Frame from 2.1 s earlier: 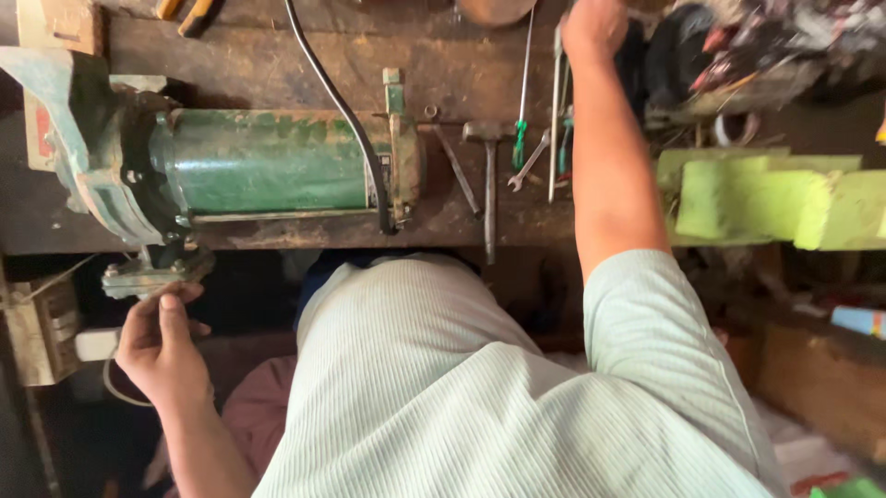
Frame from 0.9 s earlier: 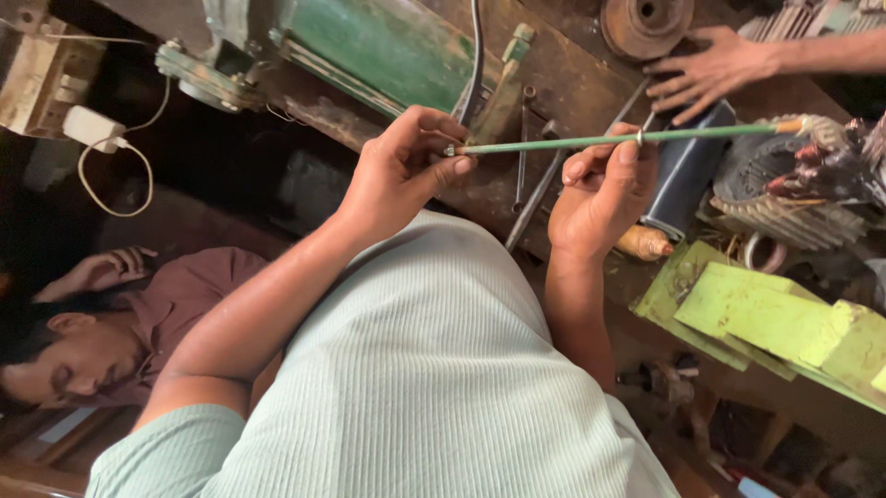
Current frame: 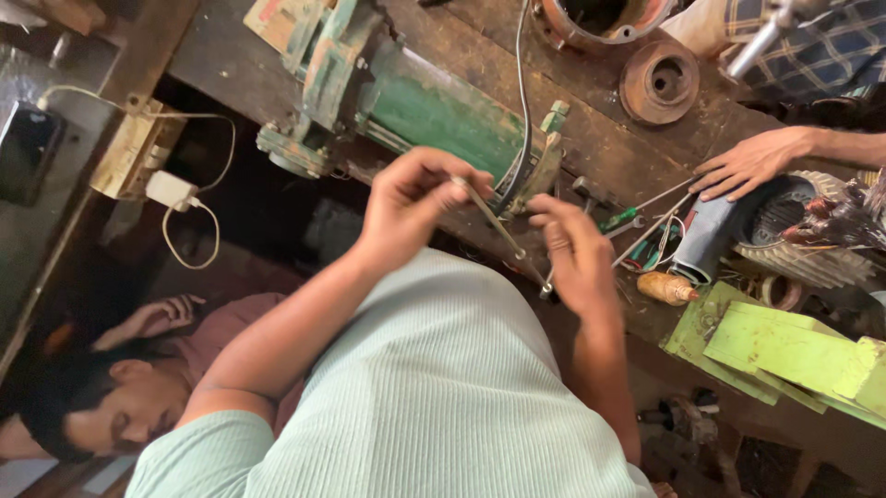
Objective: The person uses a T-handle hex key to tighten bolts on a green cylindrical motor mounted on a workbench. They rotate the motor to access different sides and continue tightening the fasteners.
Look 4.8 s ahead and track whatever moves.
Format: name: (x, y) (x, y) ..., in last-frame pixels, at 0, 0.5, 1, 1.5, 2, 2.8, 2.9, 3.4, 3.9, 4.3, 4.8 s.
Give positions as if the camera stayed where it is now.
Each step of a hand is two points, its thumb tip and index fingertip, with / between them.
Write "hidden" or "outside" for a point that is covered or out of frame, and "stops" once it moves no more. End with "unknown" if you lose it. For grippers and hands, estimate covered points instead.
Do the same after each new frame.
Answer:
long green tie bolt: (504, 235) (468, 264) (469, 266) (469, 263) (462, 255) (455, 257) (451, 251) (443, 234) (447, 239) (459, 231) (543, 208)
left hand: (459, 184)/(460, 168) (426, 194)/(426, 169) (411, 201)/(416, 194) (419, 198)/(426, 193) (397, 196)/(410, 176) (397, 184)/(392, 180) (397, 191)/(395, 185) (388, 179)/(379, 185) (402, 208)/(381, 215) (394, 187)/(379, 203) (465, 175)/(454, 177)
right hand: (547, 227)/(539, 204) (448, 243)/(442, 245) (445, 249)/(449, 247) (450, 245)/(453, 245) (442, 237)/(445, 237) (431, 244)/(442, 241) (434, 242)/(443, 238) (437, 232)/(445, 229) (427, 236)/(439, 222) (556, 259)/(572, 236) (627, 241)/(642, 215)

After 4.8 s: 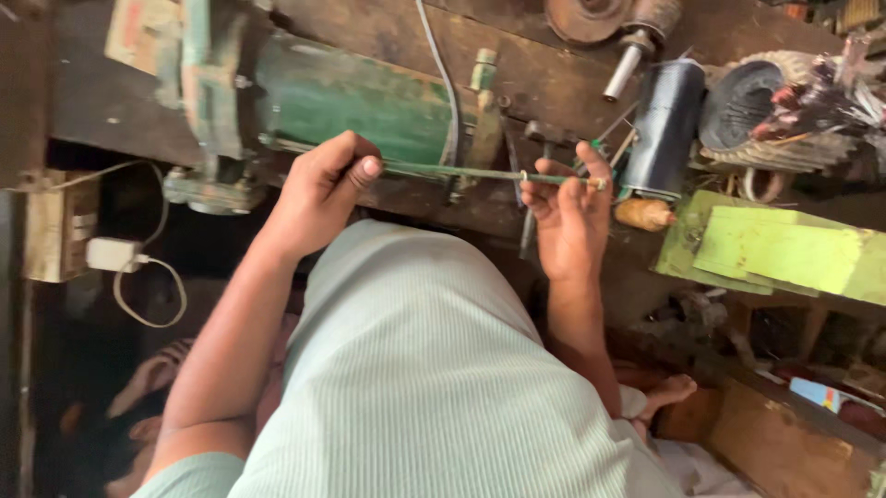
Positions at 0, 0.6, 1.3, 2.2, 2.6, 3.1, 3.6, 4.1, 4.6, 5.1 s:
long green tie bolt: (478, 173) (556, 134) (518, 120) (428, 69) (418, 64) (417, 68) (374, 52) (374, 52) (366, 54) (379, 66)
left hand: (381, 164)/(373, 167) (406, 142)/(400, 136) (405, 109)/(397, 88) (401, 59)/(396, 54) (394, 57)/(379, 46) (379, 48)/(361, 51) (276, 168)/(276, 153) (294, 98)/(295, 90) (281, 19)/(279, 10) (294, 21)/(292, 26)
right hand: (575, 183)/(587, 149) (635, 155)/(651, 147) (610, 132)/(621, 127) (511, 96)/(502, 78) (509, 94)/(501, 71) (488, 94)/(495, 61) (462, 110)/(470, 73) (388, 93)/(388, 63) (382, 74)/(382, 54) (383, 76)/(383, 56)

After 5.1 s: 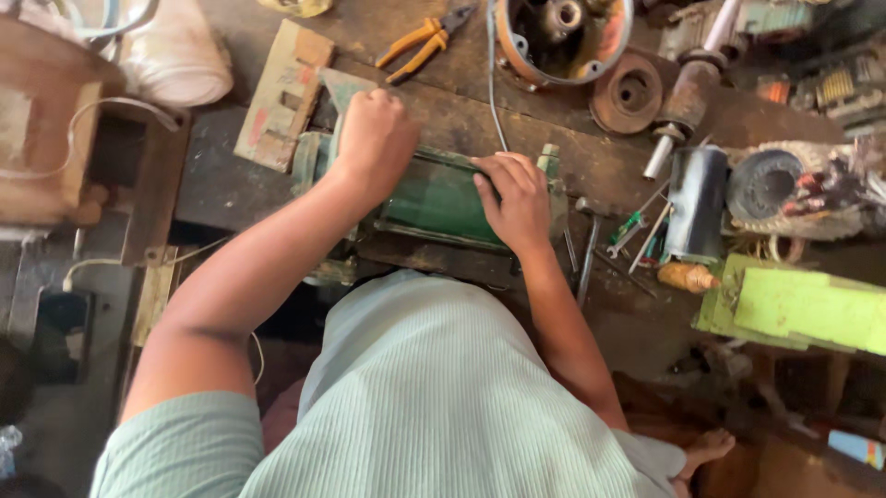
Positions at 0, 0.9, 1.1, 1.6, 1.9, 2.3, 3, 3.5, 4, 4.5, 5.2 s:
long green tie bolt: (454, 160) (440, 163) stops
left hand: (399, 133)/(395, 136) (388, 139)/(384, 144) (380, 145)/(379, 150) stops
right hand: (477, 177)/(478, 162) (461, 167)/(468, 159) stops

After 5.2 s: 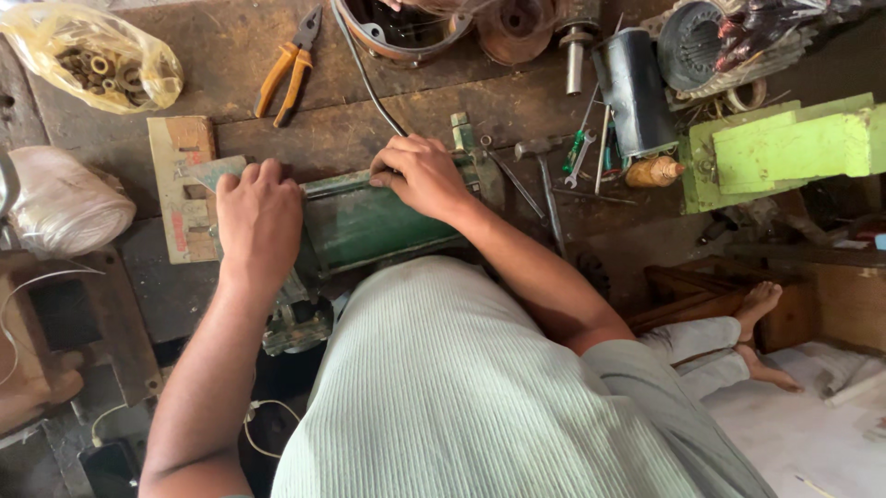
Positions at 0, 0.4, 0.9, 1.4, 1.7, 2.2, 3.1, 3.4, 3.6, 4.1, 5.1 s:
long green tie bolt: (364, 181) (362, 180) (369, 179) (369, 180) (370, 179) (370, 178) (361, 174) (358, 177) (359, 176) (355, 179) (340, 183)
left hand: (284, 201)/(289, 203) (279, 194)/(284, 196) (282, 189)/(282, 197) (279, 187)/(281, 192) (271, 194)/(278, 199) (276, 194)/(277, 199) (284, 175)/(279, 181) (281, 170)/(281, 176) (280, 169)/(281, 172) (283, 170)/(283, 171) (300, 171)/(298, 172)
right hand: (373, 182)/(378, 174) (371, 180)/(374, 173) (369, 184)/(376, 173) (369, 182)/(376, 169) (368, 178)/(374, 169) (368, 179)/(375, 170) (366, 171)/(372, 165) (363, 173)/(370, 162) (360, 167)/(366, 160) (356, 171)/(364, 161) (352, 174)/(359, 164)

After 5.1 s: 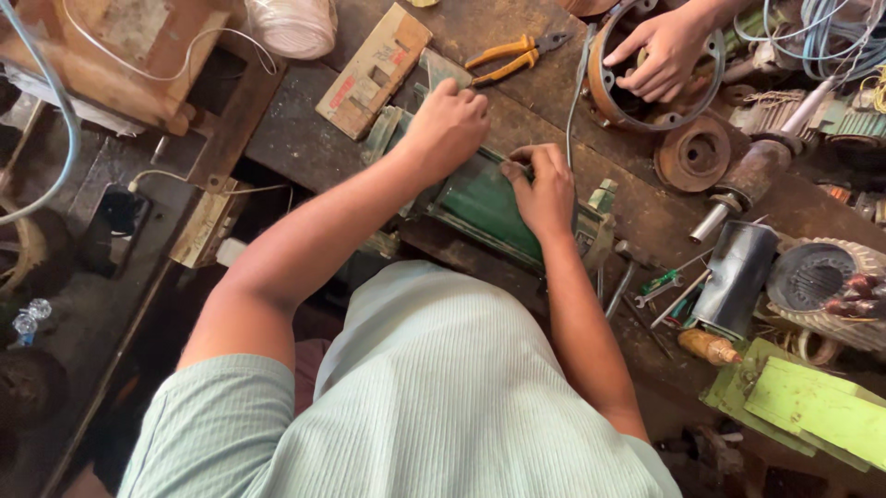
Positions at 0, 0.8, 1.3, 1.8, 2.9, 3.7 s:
long green tie bolt: (501, 162) (498, 157) (501, 157) (507, 161) (557, 192) (557, 192)
small silver open-end spanner: (659, 290) (659, 290) (659, 290) (659, 290) (673, 290) (610, 310)
left hand: (474, 131)/(470, 131) (470, 137)/(461, 143) (466, 139)/(458, 146) (458, 136)/(450, 145) (432, 137)/(434, 138) (579, 324)/(587, 297)
right hand: (508, 164)/(518, 161) (505, 166)/(515, 163) (501, 166)/(511, 161) (499, 164)/(505, 164) (639, 281)/(648, 286) (623, 312)/(629, 295)

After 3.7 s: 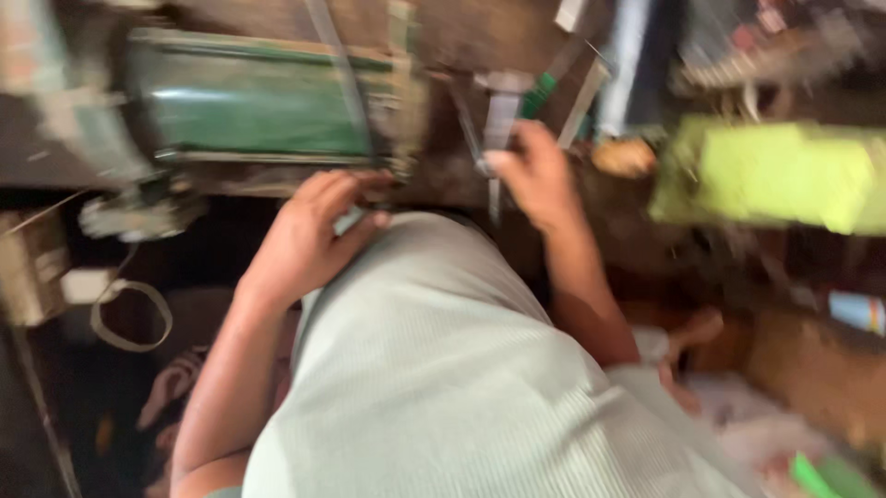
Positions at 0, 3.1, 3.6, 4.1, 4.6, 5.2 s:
long green tie bolt: (263, 50) (263, 50) (263, 50) (285, 50) (279, 49) (274, 50)
small silver open-end spanner: (491, 162) hidden hidden hidden (87, 18) outside
steel T-handle socket wrench: hidden (550, 103) (544, 85) (539, 81) (548, 82) (540, 78)
right hand: (497, 160)/(500, 136) (623, 128)/(614, 117) (613, 98)/(606, 90) (631, 52)/(634, 58) (632, 68)/(650, 41) (611, 129)/(624, 77)

